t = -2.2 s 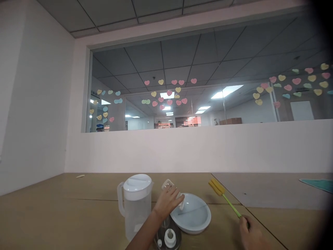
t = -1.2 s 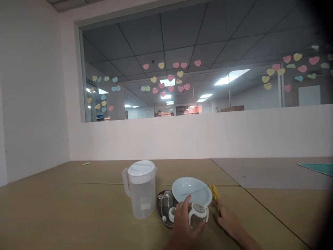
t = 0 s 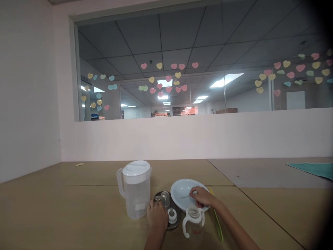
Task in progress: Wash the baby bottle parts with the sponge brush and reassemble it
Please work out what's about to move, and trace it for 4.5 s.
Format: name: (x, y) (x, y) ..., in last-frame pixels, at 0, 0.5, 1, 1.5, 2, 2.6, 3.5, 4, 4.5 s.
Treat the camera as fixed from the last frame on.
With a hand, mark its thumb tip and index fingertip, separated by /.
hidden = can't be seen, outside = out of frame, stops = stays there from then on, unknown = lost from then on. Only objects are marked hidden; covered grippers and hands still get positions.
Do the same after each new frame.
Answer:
thin wire straw brush: (187, 197) (192, 190) (196, 157) (196, 169) (196, 169) (195, 174) (187, 176) (189, 176) hidden
clear bottle nipple with straw: (158, 199) (170, 183) (182, 192) (184, 194) (184, 192) (184, 192) (186, 194) (184, 194) (182, 194)
left hand: (163, 206)/(162, 206) (168, 188)/(172, 186) (183, 193)/(182, 190) (186, 196)/(187, 197) (187, 196)/(187, 195) (185, 195)/(187, 194) (188, 196)/(189, 196) stops
right hand: (194, 196)/(190, 197) (198, 184)/(196, 186) (190, 174)/(188, 170) (187, 180)/(183, 182) (189, 182)/(186, 185) (193, 183)/(188, 186) (191, 188)/(185, 190) (182, 180)/(183, 186) (178, 179)/(181, 191)

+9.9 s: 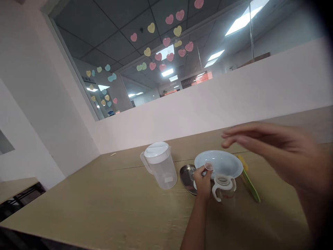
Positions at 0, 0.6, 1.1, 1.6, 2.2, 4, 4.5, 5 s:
left hand: (212, 167)/(214, 169) (212, 168)/(213, 167) (211, 168)/(212, 168) (210, 167)/(214, 169) (211, 166)/(213, 167) (207, 167)/(210, 164) (207, 167)/(209, 165) (207, 165)/(213, 169)
right hand: (210, 153)/(207, 148) (213, 165)/(212, 168) unknown

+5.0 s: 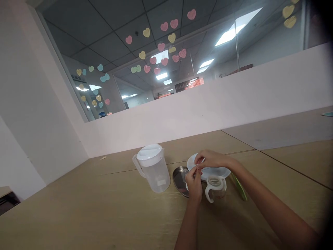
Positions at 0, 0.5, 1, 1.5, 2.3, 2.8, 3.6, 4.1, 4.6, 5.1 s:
thin wire straw brush: (207, 163) (205, 166) (202, 170) stops
clear bottle nipple with straw: (199, 165) (201, 162) (200, 164) (199, 156) (200, 155) (203, 165) (198, 163) (205, 166) (212, 165) (215, 172)
white screw collar ring: (187, 186) (187, 186) (187, 186) hidden hidden (188, 173) (201, 166) (204, 170) (211, 169) (216, 178)
left hand: (199, 167)/(204, 171) (191, 170)/(193, 166) (184, 170)/(187, 169) (189, 178)/(190, 175) (187, 180)/(189, 176) (186, 176)/(186, 169) (194, 172)/(195, 167) (198, 174)/(199, 168) (219, 185)/(205, 167) (224, 192)/(211, 169)
right hand: (199, 167)/(198, 168) (206, 162)/(205, 165) (206, 163)/(205, 165) (204, 160)/(203, 155) (207, 158)/(201, 153) (212, 173)/(210, 166) (201, 174)/(197, 165) (207, 172)/(203, 167) (207, 165)/(207, 163) (220, 173)/(216, 171)

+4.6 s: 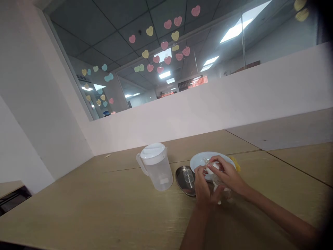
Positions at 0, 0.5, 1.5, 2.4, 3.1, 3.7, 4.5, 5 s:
clear baby bottle with white handles: (219, 187) (221, 187) (221, 187) (217, 186) (213, 182) (214, 181) (214, 183) (215, 184)
clear bottle nipple with straw: (215, 165) (219, 171) (218, 173) (216, 172) (211, 168) (214, 167) stops
white screw collar ring: (215, 168) (219, 177) (219, 178) (217, 176) (212, 173) (215, 172) stops
left hand: (222, 184)/(208, 166) (228, 192)/(215, 168) (226, 191)/(216, 169) (222, 191)/(215, 169) (215, 184)/(207, 165) (220, 182)/(206, 164) (219, 184)/(212, 167) (209, 179)/(204, 167)
right hand: (210, 164)/(210, 162) (223, 173)/(220, 171) (228, 176)/(224, 175) (215, 178)/(217, 167) (212, 174)/(212, 167) (214, 172)/(212, 166) (212, 173)/(215, 167) (213, 174)/(214, 167)

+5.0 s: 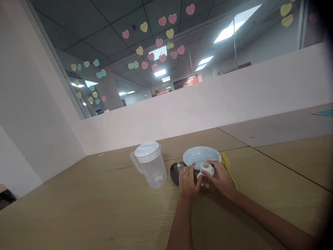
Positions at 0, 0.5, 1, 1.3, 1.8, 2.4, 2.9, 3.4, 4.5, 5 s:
clear bottle nipple with straw: (206, 165) (206, 164) (206, 164) (206, 164) (207, 164) (207, 165) (206, 162) (207, 137) (201, 153) (201, 146)
white screw collar ring: (207, 169) (207, 168) (207, 169) (207, 168) (208, 168) (208, 169) (207, 166) (208, 141) (202, 156) (202, 149)
left hand: (201, 175)/(196, 164) (211, 178)/(203, 165) (211, 178)/(203, 164) (211, 178)/(203, 165) (214, 179)/(203, 164) (213, 179)/(203, 164) (213, 178)/(202, 164) (215, 180)/(202, 164) (215, 180)/(203, 164) (210, 177)/(200, 162)
right hand: (204, 170)/(206, 164) (205, 169)/(207, 164) (208, 169)/(205, 163) (206, 169)/(207, 164) (215, 165)/(209, 155) (209, 169)/(208, 157) (207, 169)/(205, 159) (205, 144)/(208, 135) (196, 159)/(202, 155) (197, 153)/(199, 146)

